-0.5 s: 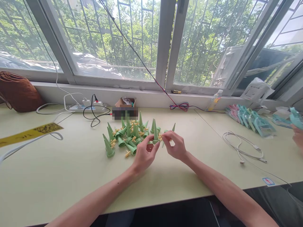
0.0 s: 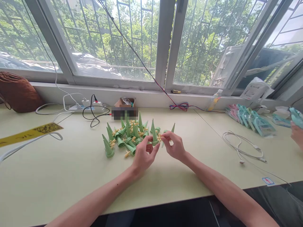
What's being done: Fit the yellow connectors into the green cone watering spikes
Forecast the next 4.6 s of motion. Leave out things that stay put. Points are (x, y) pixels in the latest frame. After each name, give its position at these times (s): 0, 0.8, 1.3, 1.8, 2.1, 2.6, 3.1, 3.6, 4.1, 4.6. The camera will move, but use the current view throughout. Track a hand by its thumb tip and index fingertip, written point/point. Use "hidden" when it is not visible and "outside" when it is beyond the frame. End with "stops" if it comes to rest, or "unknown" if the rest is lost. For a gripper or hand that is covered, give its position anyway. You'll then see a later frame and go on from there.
green cone watering spike: (154, 134) (157, 138) (155, 135) (156, 139) (155, 139) (156, 141) (158, 143) (156, 135) stops
small yellow connector: (159, 137) (161, 138) (159, 138) (160, 139) (159, 139) (160, 141) (161, 146) (159, 139) stops
left hand: (160, 145)/(156, 142) (161, 148)/(157, 146) (160, 144)/(156, 141) (159, 147)/(156, 144) (159, 147)/(155, 145) (161, 149)/(159, 146) (158, 149)/(159, 145) (161, 145)/(160, 144) (161, 144)/(158, 148) (161, 145)/(160, 140)
right hand: (163, 137)/(162, 139) (164, 137)/(169, 145) (163, 138)/(162, 141) (163, 137)/(166, 147) (162, 136)/(165, 147) (162, 140)/(166, 148) (160, 137)/(167, 149) (161, 139)/(167, 145) (161, 141)/(166, 147) (160, 135)/(166, 149)

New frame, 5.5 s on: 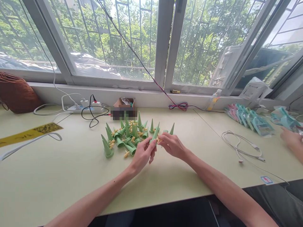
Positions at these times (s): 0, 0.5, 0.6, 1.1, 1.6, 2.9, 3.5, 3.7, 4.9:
green cone watering spike: (155, 134) (156, 136) (157, 136) (156, 140) (156, 137) (155, 141) (154, 137) (151, 133) (152, 135)
left hand: (157, 140)/(157, 147) (158, 145)/(160, 142) (159, 146)/(159, 141) (159, 147)/(159, 140) (160, 146)/(159, 142) (160, 150)/(159, 147) (160, 144)/(157, 149) (156, 139)/(154, 148) (157, 142)/(155, 148)
right hand: (160, 142)/(159, 143) (161, 142)/(162, 147) (161, 141)/(164, 148) (160, 136)/(165, 147) (160, 137)/(164, 147) (159, 140)/(167, 147) (158, 138)/(164, 146) (159, 140)/(159, 142) (158, 138)/(162, 145)

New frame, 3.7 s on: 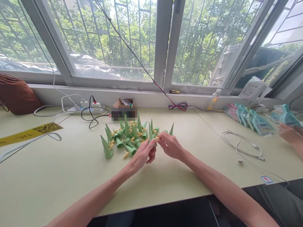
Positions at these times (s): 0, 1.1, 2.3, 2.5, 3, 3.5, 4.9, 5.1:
green cone watering spike: (151, 133) (152, 135) (152, 137) (152, 137) (153, 137) (155, 140) stops
small yellow connector: (156, 139) (156, 140) (157, 141) (156, 141) (157, 141) (175, 122) hidden hidden
left hand: (156, 139)/(153, 149) (157, 143)/(154, 149) (158, 146)/(157, 150) (158, 146)/(157, 150) (159, 145)/(156, 150) (162, 146)/(157, 151) (162, 148)/(159, 151) (161, 146)/(159, 149)
right hand: (159, 140)/(158, 142) (157, 138)/(162, 145) (157, 141)/(161, 149) (157, 141)/(162, 149) (157, 140)/(163, 149) (179, 120)/(176, 122) (174, 122)/(167, 126) (171, 125)/(168, 126)

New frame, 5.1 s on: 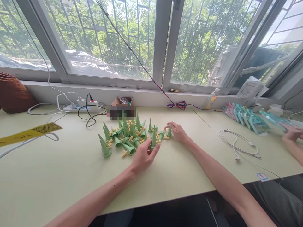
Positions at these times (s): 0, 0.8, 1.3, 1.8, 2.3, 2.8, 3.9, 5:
green cone watering spike: (154, 138) (149, 136) (148, 135) (145, 133) (145, 133) (147, 133) stops
small yellow connector: hidden (169, 129) (177, 118) (155, 135) (155, 135) (153, 137) stops
left hand: (160, 145)/(157, 148) (156, 142)/(152, 148) (156, 141)/(151, 140) (152, 138)/(150, 138) (152, 138)/(151, 138) (153, 139)/(152, 140) stops
right hand: (170, 124)/(166, 125) (171, 130)/(166, 131) (177, 120)/(175, 120) (162, 135)/(156, 135) (160, 137)/(156, 135) (159, 139)/(154, 137) (157, 140)/(156, 142) (156, 141)/(156, 140)

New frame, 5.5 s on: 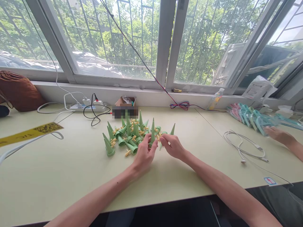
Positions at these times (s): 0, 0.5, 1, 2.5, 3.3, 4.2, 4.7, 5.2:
green cone watering spike: (153, 134) (152, 135) (151, 134) (156, 138) (156, 143) (152, 140) (154, 139) (154, 142)
small yellow connector: (159, 137) (158, 138) (157, 138) (160, 141) (160, 144) (156, 140) (158, 142) (158, 145)
right hand: (160, 138)/(162, 144) (160, 139)/(162, 144) (159, 140)/(159, 140) (162, 140)/(167, 149) (160, 137)/(165, 148) (159, 138)/(161, 147) (158, 142)/(161, 149) (157, 147)/(164, 154)

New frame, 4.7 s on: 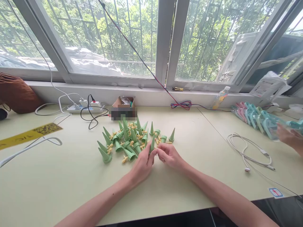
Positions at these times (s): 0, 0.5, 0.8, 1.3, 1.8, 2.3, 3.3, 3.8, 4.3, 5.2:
green cone watering spike: (152, 145) (152, 149) (153, 150) (155, 148) (159, 158) (165, 163) (120, 150) (118, 150) hidden hidden
left hand: (156, 151)/(158, 145) (154, 147)/(161, 146) (155, 148)/(161, 151) (158, 153)/(158, 155) (160, 160)/(158, 162) (162, 164)/(159, 169) (124, 153)/(120, 160) (123, 152)/(120, 148) (141, 149)/(141, 144) (151, 162)/(152, 168)
right hand: (157, 149)/(160, 156) (156, 155)/(163, 161) (156, 156)/(164, 162) (159, 149)/(164, 158) (162, 140)/(165, 148) (149, 138)/(146, 141) (148, 140)/(143, 144) (145, 133)/(145, 134) (139, 139)/(144, 139) (145, 120)/(144, 121)

